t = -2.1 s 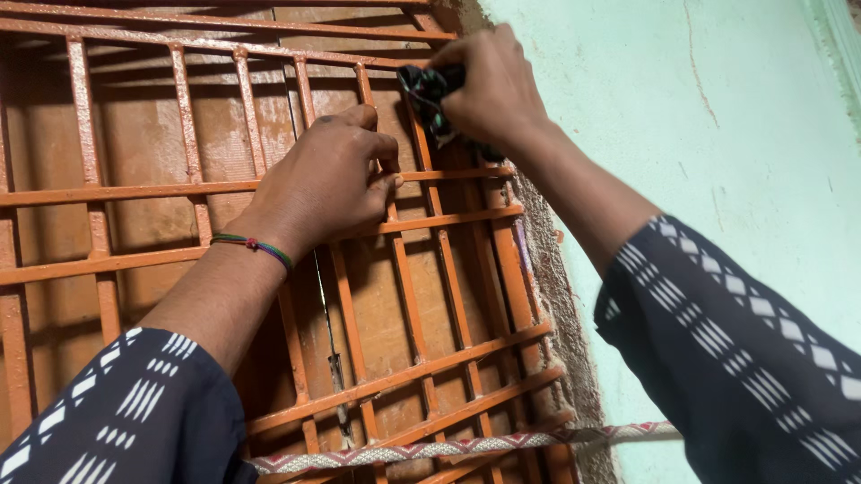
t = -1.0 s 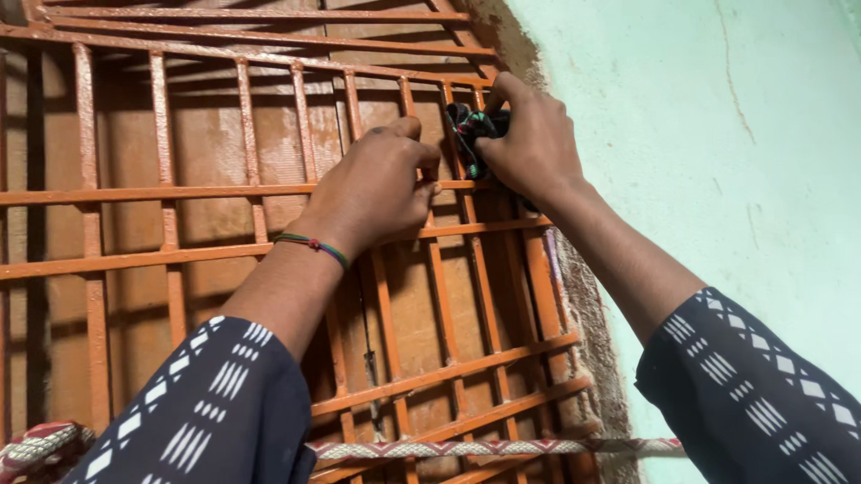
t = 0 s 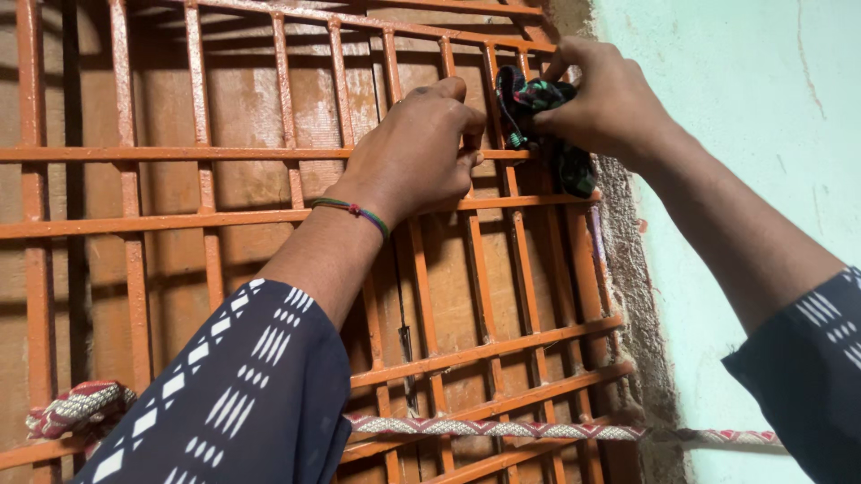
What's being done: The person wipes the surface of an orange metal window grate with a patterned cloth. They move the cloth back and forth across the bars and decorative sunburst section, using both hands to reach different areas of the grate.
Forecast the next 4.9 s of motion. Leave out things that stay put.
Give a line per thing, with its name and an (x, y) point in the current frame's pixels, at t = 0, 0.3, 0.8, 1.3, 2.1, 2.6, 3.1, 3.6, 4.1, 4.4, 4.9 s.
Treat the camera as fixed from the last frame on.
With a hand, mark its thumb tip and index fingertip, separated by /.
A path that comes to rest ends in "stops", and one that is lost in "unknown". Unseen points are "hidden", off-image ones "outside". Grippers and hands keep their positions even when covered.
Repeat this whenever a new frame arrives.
black patterned cloth: (533, 110) (517, 79) (527, 100) (527, 36) (490, 89) (471, 47) (484, 61) (492, 88) (479, 52) (512, 100) (481, 56)
left hand: (471, 155)/(474, 144) (476, 158)/(474, 144) (472, 158)/(474, 137) (471, 160)/(478, 124) (460, 157)/(474, 135) (458, 150)/(465, 136) (461, 150)/(480, 110) (461, 150)/(478, 121) (458, 152)/(464, 136) (457, 146)/(475, 123) (458, 158)/(475, 119)
right hand: (543, 123)/(557, 89) (539, 76)/(537, 47) (529, 105)/(541, 74) (536, 21)/outside (494, 97)/(501, 49) (490, 49)/(512, 25) (483, 86)/(510, 31) (495, 101)/(514, 66) (494, 74)/(510, 36) (511, 116)/(532, 92) (499, 56)/(511, 25)

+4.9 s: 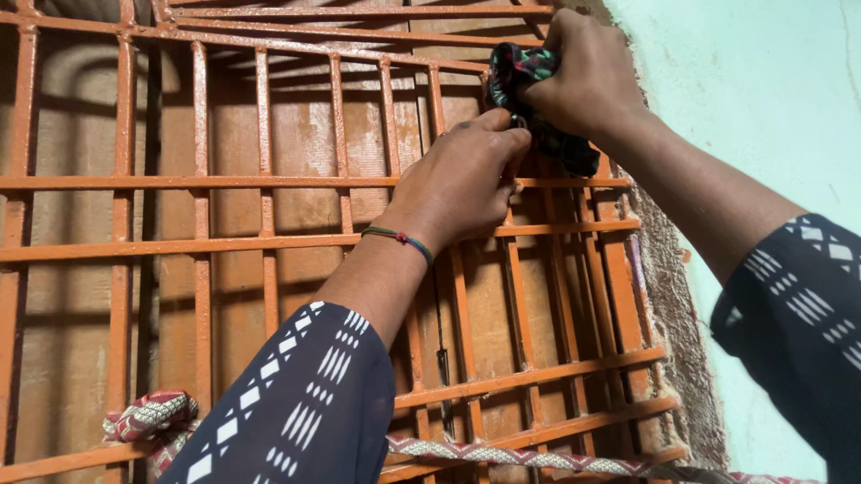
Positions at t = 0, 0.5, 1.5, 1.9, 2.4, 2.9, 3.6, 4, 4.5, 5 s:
black patterned cloth: (525, 86) (556, 142) (554, 137) (487, 93) (486, 122) (481, 89) (488, 87) (492, 135) (489, 87) (493, 133)
left hand: (504, 185)/(521, 147) (504, 180)/(526, 147) (481, 173)/(500, 138) (435, 173)/(434, 136) (437, 171)/(436, 134) (438, 176)/(436, 135) stops
right hand: (542, 86)/(555, 57) (544, 147)/(566, 124) (546, 126)/(560, 101) (506, 88)/(530, 49) (495, 123)/(518, 92) (506, 99)/(526, 58) (509, 86)/(522, 57) (510, 160)/(532, 119) (498, 86)/(524, 49) (509, 144)/(526, 111)

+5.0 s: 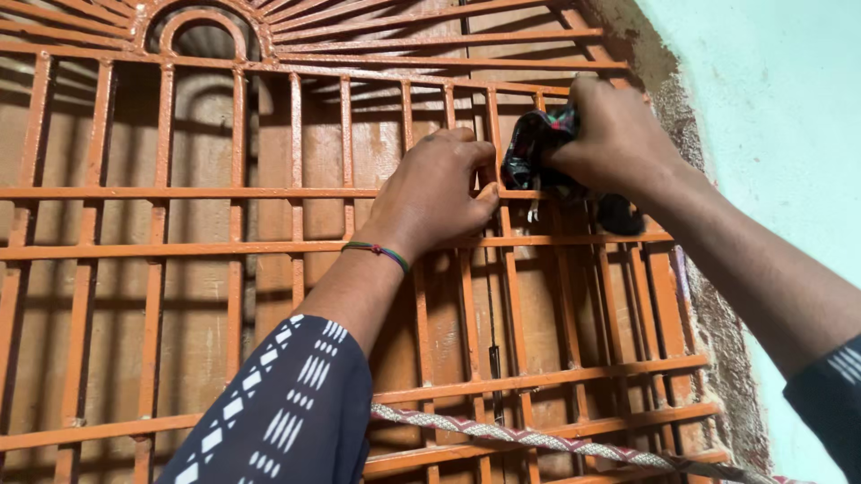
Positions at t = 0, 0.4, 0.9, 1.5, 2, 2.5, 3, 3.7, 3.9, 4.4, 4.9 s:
black patterned cloth: (541, 148) (496, 145) (479, 94) (499, 144) (500, 134) (499, 127) (508, 149) (470, 114) (438, 113) (480, 97) (488, 88)
left hand: (493, 189)/(487, 155) (469, 147)/(460, 145) (470, 152)/(454, 152) (475, 164)/(461, 166) (476, 163)/(458, 162) (477, 167)/(458, 170) (473, 164)/(463, 164) (495, 84)/(438, 90) (477, 116)/(425, 83) (470, 129)/(478, 68) (488, 59)/(457, 52)
right hand: (556, 159)/(573, 128) (507, 164)/(533, 120) (489, 103)/(512, 75) (501, 154)/(524, 107) (503, 152)/(529, 102) (497, 103)/(507, 93) (500, 160)/(521, 122) (472, 131)/(520, 87) (440, 166)/(441, 109) (497, 170)/(515, 126) (515, 185)/(519, 187)

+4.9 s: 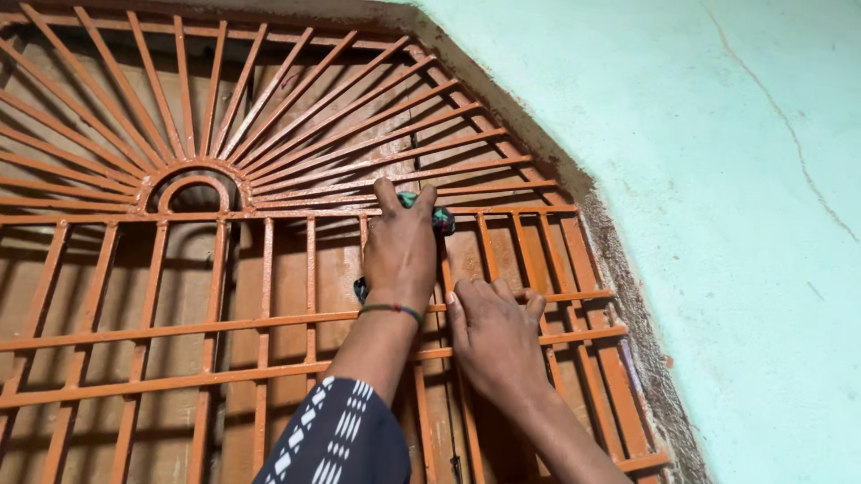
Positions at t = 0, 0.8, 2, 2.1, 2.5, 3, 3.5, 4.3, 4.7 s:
black patterned cloth: (428, 218) (442, 240) (426, 225) (433, 246) (406, 270) (379, 245) (391, 279) (389, 242) (388, 232)
left hand: (424, 197)/(401, 192) (420, 252)/(438, 216) (410, 221)/(419, 213) (411, 244)/(422, 235) (388, 266)/(419, 239) (349, 265)/(381, 229) (361, 293)/(388, 249) (351, 288)/(385, 227) (355, 240)/(381, 223)
right hand: (453, 299)/(461, 299) (454, 299)/(457, 281) (453, 301)/(462, 302) stops

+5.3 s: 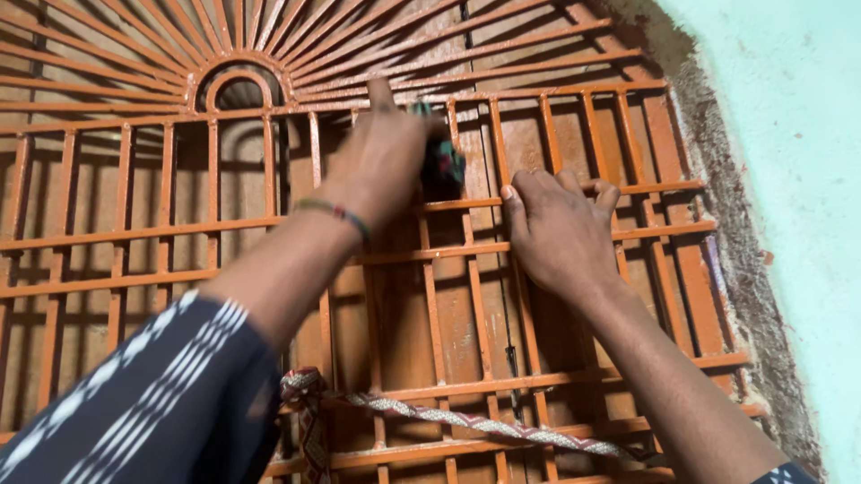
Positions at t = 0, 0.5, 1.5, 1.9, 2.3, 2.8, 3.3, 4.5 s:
black patterned cloth: (440, 153) (440, 192) (376, 183) (382, 125) (374, 146) (380, 141) (380, 175) (336, 193)
left hand: (409, 152)/(438, 132) (407, 175)/(443, 166) (344, 195)/(380, 168) (348, 123)/(369, 116) (358, 170)/(369, 129) (349, 154)/(376, 124) (354, 188)/(377, 145) (305, 202)/(338, 174)
right hand: (510, 192)/(515, 199) (510, 189)/(518, 197) (511, 189)/(519, 197) (513, 190)/(519, 195) (509, 192)/(519, 196) (438, 192)/(470, 135) (436, 197)/(440, 186) (438, 204)/(451, 191)

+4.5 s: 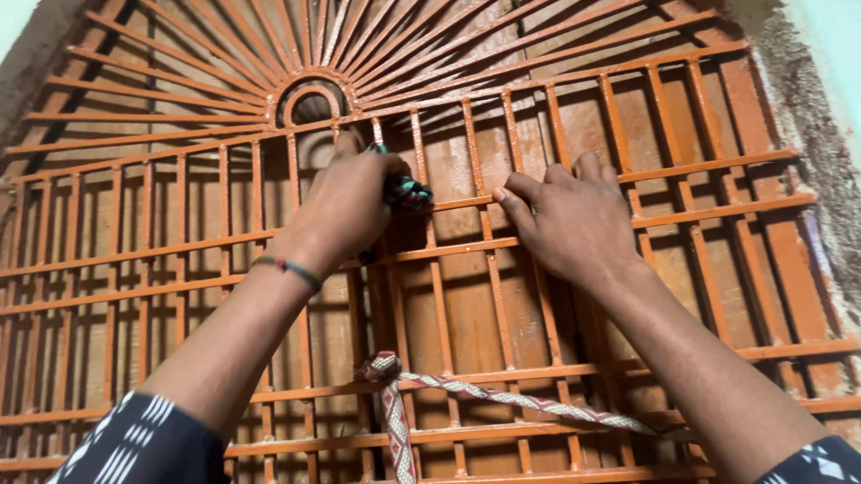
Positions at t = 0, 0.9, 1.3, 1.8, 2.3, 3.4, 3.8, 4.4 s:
black patterned cloth: (404, 192) (403, 184) (390, 129) (361, 122) (350, 154) (359, 153) (356, 156) (362, 172)
left hand: (377, 202)/(404, 174) (374, 195)/(405, 165) (375, 133)/(392, 115) (328, 134)/(369, 107) (333, 161)/(351, 132) (350, 171)/(356, 131) (345, 169)/(352, 135) (348, 189)/(362, 144)
right hand: (501, 196)/(512, 182) (501, 195)/(516, 182) (498, 202)/(513, 186) (502, 193)/(515, 183) (499, 198)/(512, 185) (506, 195)/(516, 182) (503, 194)/(514, 183) (435, 148)/(464, 60)

